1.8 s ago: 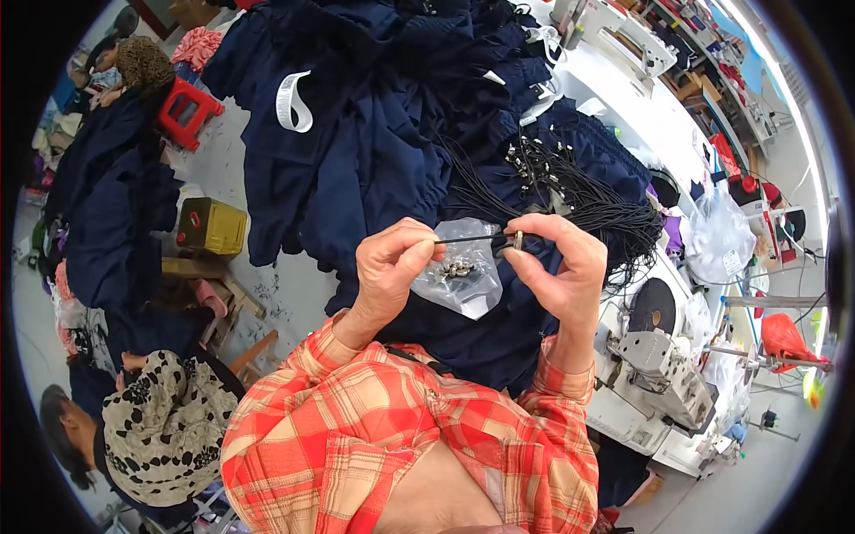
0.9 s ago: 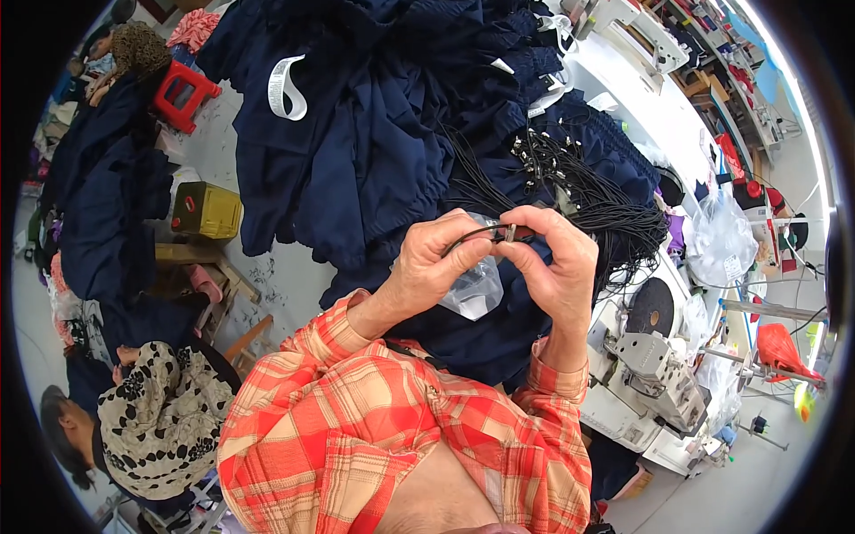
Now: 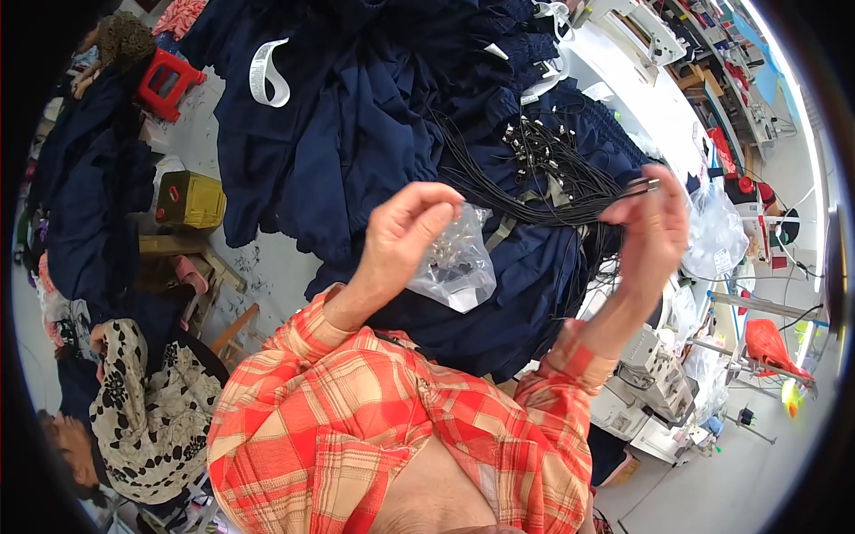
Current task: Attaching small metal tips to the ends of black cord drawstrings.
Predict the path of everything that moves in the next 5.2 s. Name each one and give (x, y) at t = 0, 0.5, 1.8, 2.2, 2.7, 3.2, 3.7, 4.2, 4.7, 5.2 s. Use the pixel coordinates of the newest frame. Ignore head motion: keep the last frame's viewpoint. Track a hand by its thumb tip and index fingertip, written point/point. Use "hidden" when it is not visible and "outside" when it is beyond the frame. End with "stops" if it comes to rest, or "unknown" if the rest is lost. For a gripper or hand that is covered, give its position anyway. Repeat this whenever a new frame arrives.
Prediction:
black cord drawstring: (617, 198) (547, 130) hidden hidden hidden hidden hidden hidden hidden hidden
black cord drawstring: hidden hidden (488, 215) (458, 250) (447, 224) (462, 237) (478, 250) (471, 233) (462, 232) (466, 251)
small metal tip: hidden hidden hidden (416, 220) (430, 234) (444, 247) (459, 261) (474, 252) (469, 246) (442, 234)
left hand: (452, 215)/(463, 206) (454, 266)/(468, 249) (435, 266)/(448, 263) (414, 227)/(431, 204) (436, 235)/(441, 217) (423, 217)/(437, 208) (445, 266)/(458, 242) (467, 261)/(476, 235) (463, 258)/(470, 237) (435, 241)/(454, 234)
right hand: (658, 190)/(652, 166) (554, 127)/(557, 109) (505, 224)/(499, 224) (465, 256)/(464, 249) (448, 240)/(452, 234) (454, 252)/(459, 249) (488, 262)/(486, 250) (489, 249)/(489, 245) (477, 248)/(482, 242) (490, 261)/(496, 261)

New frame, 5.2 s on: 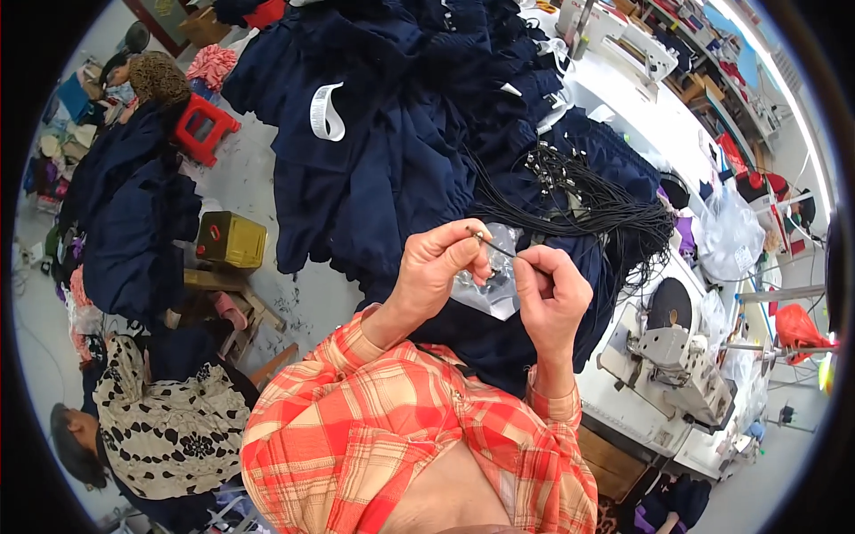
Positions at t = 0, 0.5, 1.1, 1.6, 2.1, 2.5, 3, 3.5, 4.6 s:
black cord drawstring: (500, 248) (503, 252) (493, 244) (492, 249) (507, 251) (500, 240) (503, 251) (564, 253) (514, 262)
small metal tip: (478, 236) (476, 230) (497, 248) (499, 246) (501, 245) (491, 236) (494, 242) (503, 251) (506, 255)
left hand: (474, 241)/(488, 237) (465, 229)/(484, 231) (490, 250)/(505, 248) (495, 261)/(500, 242) (501, 260)/(507, 242) (487, 240)/(500, 227) (488, 249)/(499, 232) (498, 254)/(513, 248) (502, 264)/(516, 256)
right hand: (520, 256)/(525, 254) (521, 263)/(528, 262) (507, 259)/(513, 255) (500, 252)/(503, 242) (506, 247)/(513, 242) (500, 242)/(508, 237) (504, 251)/(512, 248) (563, 251)/(565, 245) (531, 262)/(534, 258)

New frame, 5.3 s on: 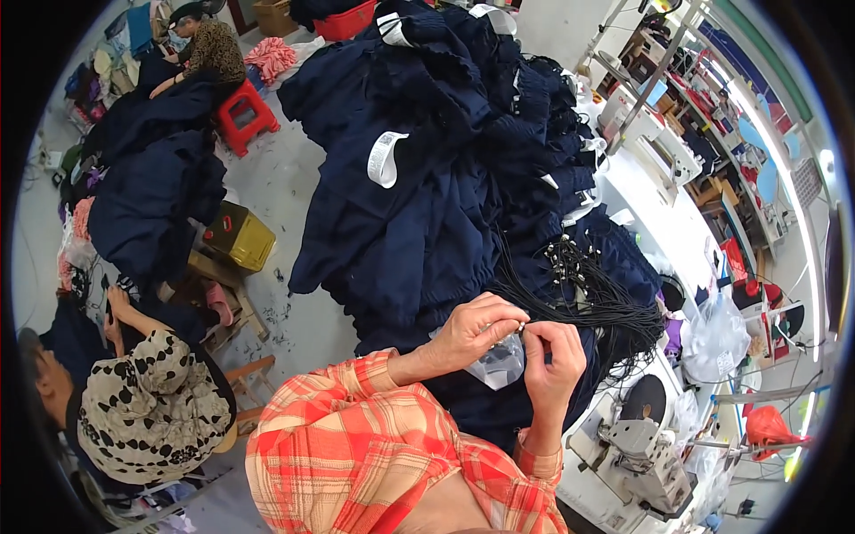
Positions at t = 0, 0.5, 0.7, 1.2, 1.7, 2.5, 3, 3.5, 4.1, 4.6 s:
black cord drawstring: (522, 328) (521, 328) (514, 329) (528, 319) (651, 262) hidden hidden hidden hidden hidden
small metal tip: (521, 324) (521, 332) (519, 332) (571, 337) (671, 275) hidden hidden hidden hidden hidden
black cord drawstring: hidden hidden hidden hidden hidden hidden hidden hidden (527, 299) (510, 289)
small metal tip: hidden hidden hidden hidden hidden hidden hidden hidden (498, 286) (512, 296)
left hand: (517, 325)/(523, 318) (512, 331)/(514, 324) (506, 331)/(506, 322) (491, 304)/(489, 303) (485, 354)/(491, 356) (467, 332)/(485, 314) (465, 317)/(481, 309) (474, 335)/(485, 332) (492, 292)/(506, 277) (506, 302)/(516, 292)
right hand: (529, 331)/(534, 329) (514, 335)/(523, 320) (508, 339)/(521, 325) (556, 344)/(571, 324) (656, 272)/(663, 265) (488, 266)/(493, 263) (496, 262)/(500, 260) (542, 274)/(541, 274) (534, 310)/(534, 301) (516, 301)/(524, 298)

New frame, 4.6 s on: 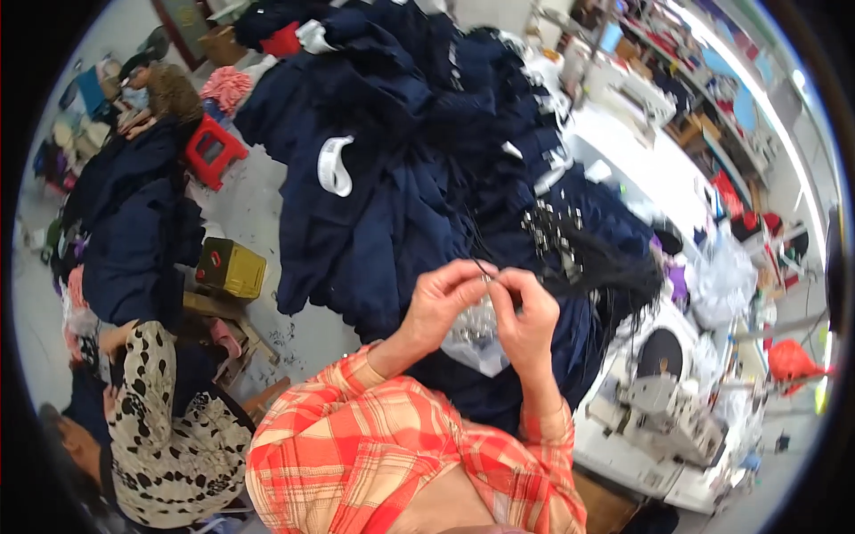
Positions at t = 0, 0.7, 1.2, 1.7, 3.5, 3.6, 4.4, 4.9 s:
black cord drawstring: (482, 271) (483, 294) (497, 287) (468, 290) (487, 311) (488, 311) (497, 299) (500, 300)
small metal tip: (486, 278) (482, 299) (462, 285) (473, 298) (481, 303) (482, 302) (492, 296) (497, 301)
left hand: (481, 285)/(491, 272) (484, 309)/(488, 297) (461, 294)/(473, 286) (465, 300)/(483, 292) (480, 313)/(487, 305) (481, 312)/(488, 303) (491, 306)/(498, 298) (491, 313)/(490, 299)
right hand: (491, 282)/(498, 278) (486, 289)/(490, 286) (501, 291)/(505, 279) (488, 297)/(488, 284) (497, 317)/(500, 311) (496, 316)/(498, 311) (498, 307)/(500, 294) (495, 301)/(498, 299)

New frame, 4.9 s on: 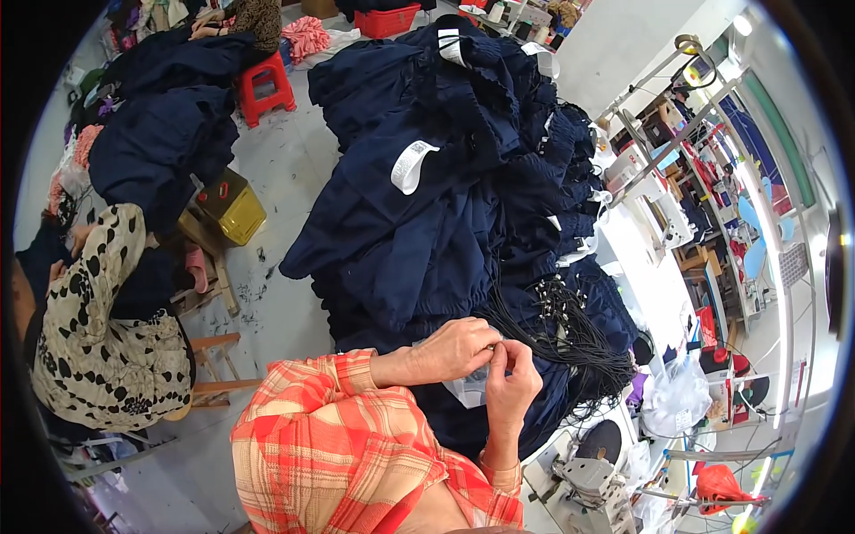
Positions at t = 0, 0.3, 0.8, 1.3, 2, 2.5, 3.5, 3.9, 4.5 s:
black cord drawstring: (507, 346) (508, 347) (507, 342) (525, 353) (511, 361) (511, 354) (513, 352) (512, 346) (510, 345)
left hand: (492, 354)/(496, 342) (501, 363)/(513, 347) (504, 343)/(511, 336) (496, 332)/(506, 341) (505, 354)/(508, 355) (508, 353)/(508, 350) (507, 358)/(507, 343) (509, 349)/(511, 343) (504, 345)/(505, 341)
right hand: (500, 345)/(504, 344) (519, 348)/(518, 347) (510, 342)/(514, 341) (582, 372)/(583, 363) (534, 351)/(530, 353) (522, 353)/(529, 353) (523, 355)/(526, 354) (518, 353)/(523, 347) (518, 350)/(521, 346)

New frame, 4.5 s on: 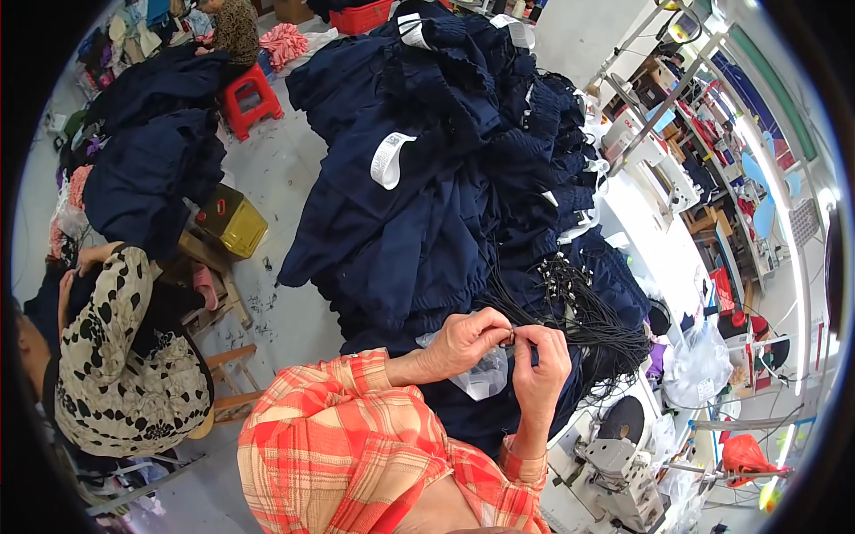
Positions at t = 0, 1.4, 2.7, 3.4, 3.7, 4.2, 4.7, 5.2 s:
black cord drawstring: (513, 332) (505, 325) (600, 296) hidden hidden hidden hidden hidden
small metal tip: (512, 331) (524, 339) (623, 306) hidden hidden hidden hidden hidden
black cord drawstring: hidden hidden hidden (492, 280) (512, 291) (527, 305) (496, 343) (483, 334)
small metal tip: hidden hidden hidden hidden hidden hidden (458, 314) (474, 329)
left hand: (507, 333)/(507, 329) (507, 348)/(514, 318) (497, 332)/(497, 330) (474, 359)/(486, 347) (476, 357)/(485, 347) (476, 369)/(485, 357) (449, 304)/(466, 303) (474, 336)/(484, 321)
right hand: (522, 336)/(523, 332) (522, 343)/(528, 330) (618, 309)/(622, 300) (492, 295)/(497, 289) (525, 295)/(523, 287) (541, 317)/(536, 304) (504, 349)/(505, 340) (482, 338)/(486, 332)

